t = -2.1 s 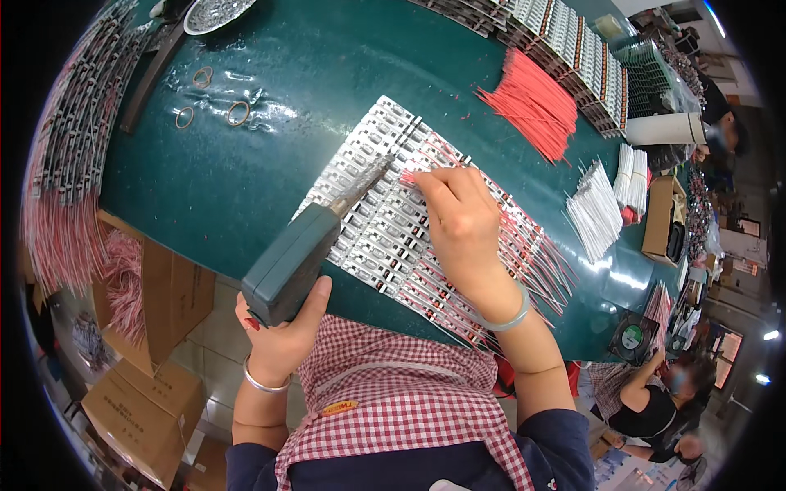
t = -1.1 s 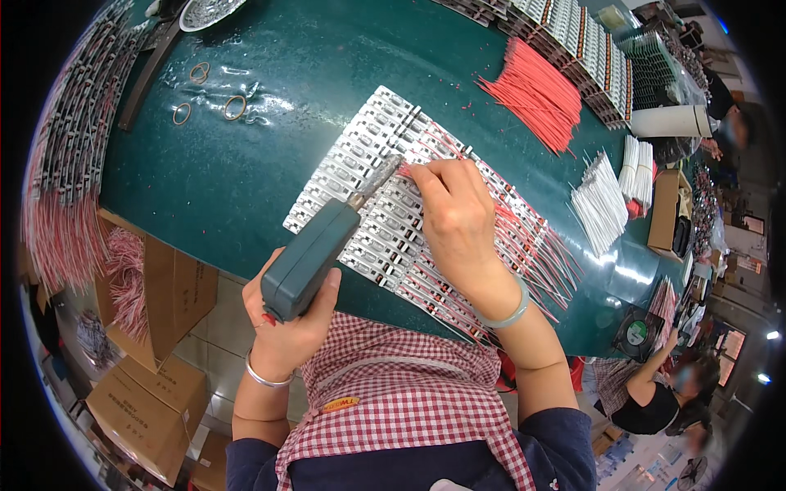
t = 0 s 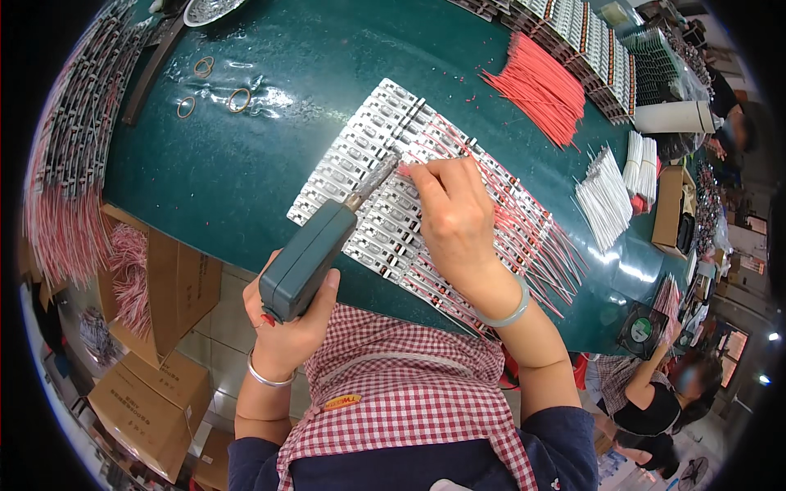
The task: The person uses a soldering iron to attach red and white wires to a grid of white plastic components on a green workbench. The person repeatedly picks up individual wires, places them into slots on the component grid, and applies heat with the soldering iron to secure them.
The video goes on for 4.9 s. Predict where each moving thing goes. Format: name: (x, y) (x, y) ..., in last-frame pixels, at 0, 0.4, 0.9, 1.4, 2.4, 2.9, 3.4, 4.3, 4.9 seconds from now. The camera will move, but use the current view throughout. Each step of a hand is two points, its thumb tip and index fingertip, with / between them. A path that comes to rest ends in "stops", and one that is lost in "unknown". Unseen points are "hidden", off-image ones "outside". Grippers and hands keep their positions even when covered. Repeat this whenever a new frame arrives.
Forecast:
dark green soldering gun: (323, 233) (326, 233) (314, 237) (327, 231) (312, 246) (320, 244) (304, 251) (314, 255) (299, 262)
small bunch of red wires: (454, 193) (454, 193) (455, 192) (455, 193) (448, 202) (448, 202) (446, 204) (441, 211) (439, 219)
left hand: (331, 274)/(321, 261) (332, 273)/(321, 260) (326, 282)/(312, 267) (332, 271)/(322, 258) (324, 285)/(311, 271) (326, 284)/(317, 273) (319, 291)/(308, 280) (321, 292)/(309, 280) (315, 300)/(303, 287)
right hand: (423, 188)/(420, 168) (424, 189)/(420, 168) (423, 189)/(420, 169) (421, 184)/(421, 169) (413, 196)/(410, 180) (418, 199)/(411, 179) (416, 195)/(410, 178) (409, 204)/(404, 187) (409, 216)/(402, 196)

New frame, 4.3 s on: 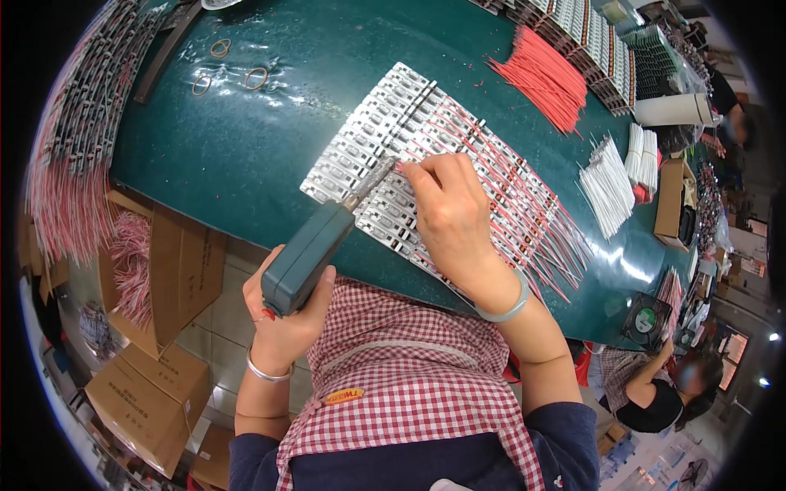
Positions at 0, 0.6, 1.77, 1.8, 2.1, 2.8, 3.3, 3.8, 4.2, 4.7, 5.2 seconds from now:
dark green soldering gun: (322, 232) (306, 240) (303, 250) (303, 250) (304, 255) (302, 256) (298, 263) (306, 262) (293, 267) (271, 264) (281, 273)
small bunch of red wires: (450, 191) (447, 199) (446, 202) (447, 205) (440, 212) (440, 212) (438, 218) (438, 217) (438, 218) hidden hidden
left hand: (328, 270)/(316, 258) (321, 279)/(310, 266) (318, 288)/(308, 273) (318, 289)/(307, 274) (318, 292)/(307, 276) (318, 293)/(305, 277) (314, 301)/(302, 285) (315, 299)/(306, 285) (311, 303)/(297, 285) (290, 299)/(276, 277) (304, 310)/(288, 292)
right hand: (417, 185)/(413, 167) (418, 196)/(411, 175) (418, 197)/(410, 177) (419, 198)/(410, 178) (409, 201)/(401, 188) (409, 202)/(403, 186) (407, 208)/(399, 193) (401, 203)/(399, 195) (404, 203)/(402, 196) (511, 262)/(507, 249) (394, 210)/(390, 204)

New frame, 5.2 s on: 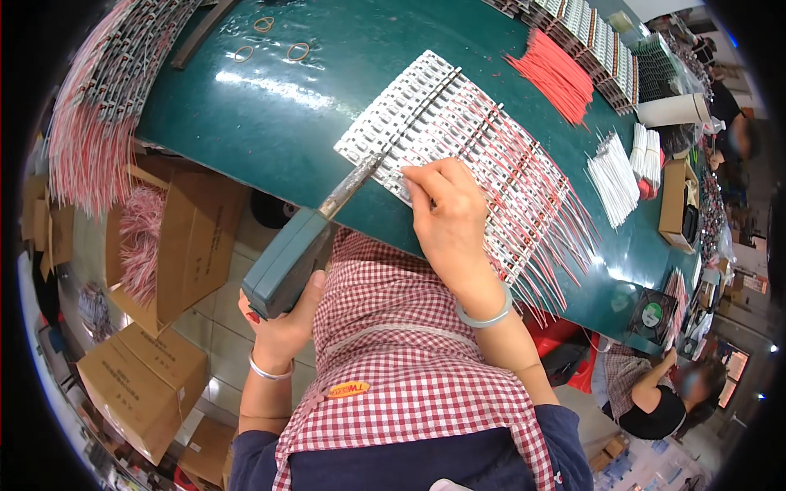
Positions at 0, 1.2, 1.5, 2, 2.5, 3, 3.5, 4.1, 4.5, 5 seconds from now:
dark green soldering gun: (300, 237) (302, 234) (293, 228) (288, 228) (288, 238) (310, 247) (307, 249) (271, 236) (264, 213) (262, 193)
single red wire: hidden hidden hidden (552, 85) (450, 214) (441, 222) (439, 224) (453, 251) stops
left hand: (319, 276)/(304, 258) (315, 270)/(303, 249) (307, 261)/(295, 238) (301, 261)/(289, 239) (305, 273)/(292, 250) (324, 286)/(313, 268) (323, 287)/(311, 270) (299, 272)/(281, 246) (301, 249)/(279, 220) (296, 231)/(280, 200)
right hand: (414, 182)/(411, 175) (414, 179)/(415, 176) (513, 109)/(512, 110) (533, 78)/(537, 77) (411, 188)/(414, 185) (407, 193)/(412, 193) (405, 192)/(410, 190) (397, 207)/(406, 188) (409, 208)/(415, 189) (518, 219)/(533, 198)

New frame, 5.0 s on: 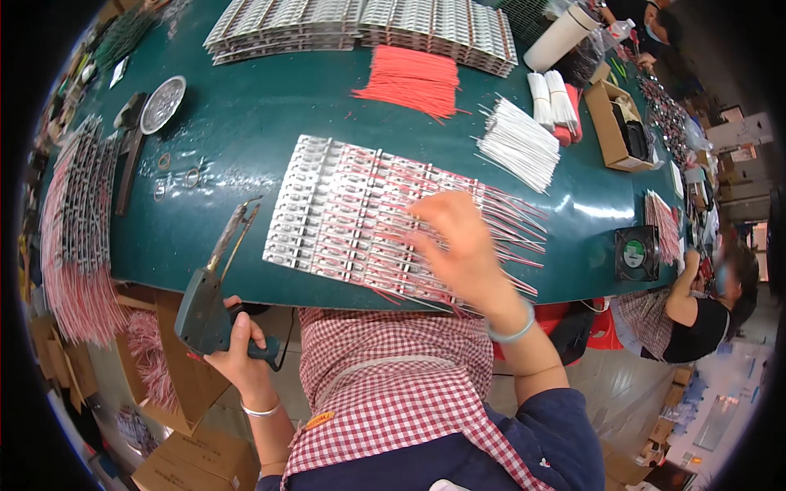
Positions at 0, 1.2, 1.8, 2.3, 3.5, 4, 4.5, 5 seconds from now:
dark green soldering gun: (206, 295) hidden (129, 267) (220, 219) (305, 214) (288, 221) (307, 214) (282, 230)
small bunch of white wires: hidden (488, 137) (447, 127) (406, 152) (396, 161) stops
right hand: (417, 236)/(418, 212) (481, 145)/(477, 137) (425, 159)/(427, 155) (379, 162)/(365, 152) (374, 173)/(361, 155) (375, 173)/(360, 155) unknown

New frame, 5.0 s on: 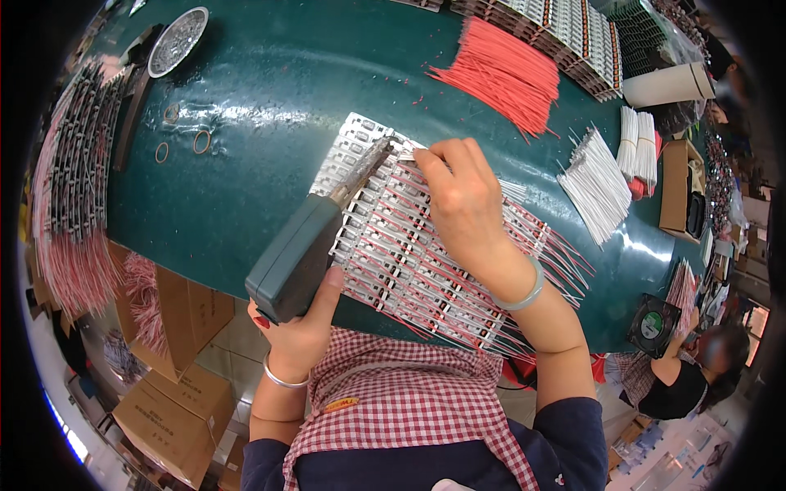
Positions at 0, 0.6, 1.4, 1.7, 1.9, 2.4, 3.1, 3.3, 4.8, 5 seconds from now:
dark green soldering gun: (311, 231) (318, 241) (315, 251) (311, 252) (309, 258) (326, 253) (307, 263) (307, 267) (307, 278) (313, 276)
small bunch of white wires: (463, 176) (456, 187) (458, 182) (458, 181) (453, 195) (452, 196) (452, 198) (449, 206) (443, 219) (442, 219)
left hand: (328, 273)/(313, 248) (337, 283)/(322, 267) (332, 283)/(319, 270) (333, 289)/(316, 273) (328, 292)/(313, 278) (336, 286)/(324, 275) (326, 299)/(311, 281) (326, 300)/(310, 285) (324, 312)/(307, 294) (328, 311)/(313, 298)
right hand: (434, 178)/(424, 154) (426, 189)/(417, 166) (426, 188)/(418, 166) (426, 189)/(417, 165) (425, 193)/(413, 176) (428, 199)/(411, 177) (422, 196)/(412, 176) (421, 203)/(408, 185) (413, 221)/(405, 196) (412, 221)/(404, 197)

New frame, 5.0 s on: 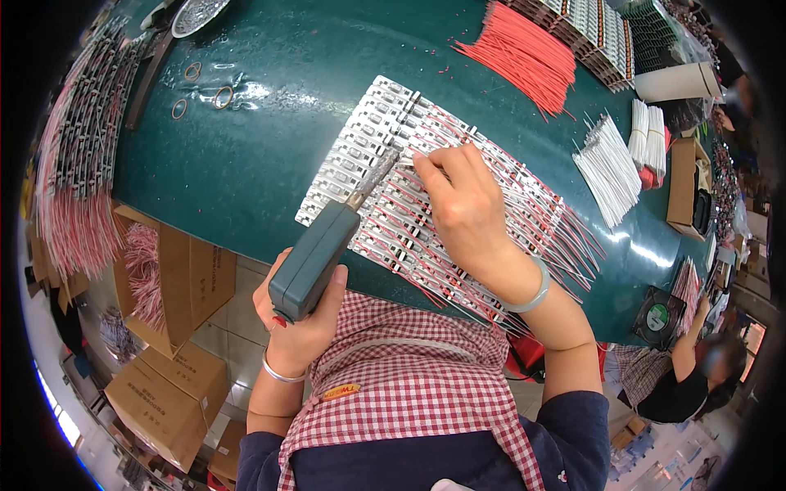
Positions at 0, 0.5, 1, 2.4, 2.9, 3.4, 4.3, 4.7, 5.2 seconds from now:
dark green soldering gun: (328, 233) (333, 233) (317, 240) (312, 256) (325, 254) (311, 261) (323, 263) stops
small bunch of white wires: (463, 183) (462, 182) (462, 188) (454, 203) (453, 204) (452, 203) (448, 214) stops
left hand: (340, 272)/(325, 256) (341, 271)/(327, 258) (331, 279)/(317, 261) (324, 291)/(312, 273) (332, 290)/(319, 275) (324, 295)/(311, 278) (330, 296)/(320, 284) stops
right hand: (432, 184)/(426, 159) (431, 185)/(424, 159) (433, 189)/(424, 162) (423, 203)/(415, 176) (423, 202)/(414, 178) (422, 204)/(415, 179) (418, 212)/(410, 190) stops

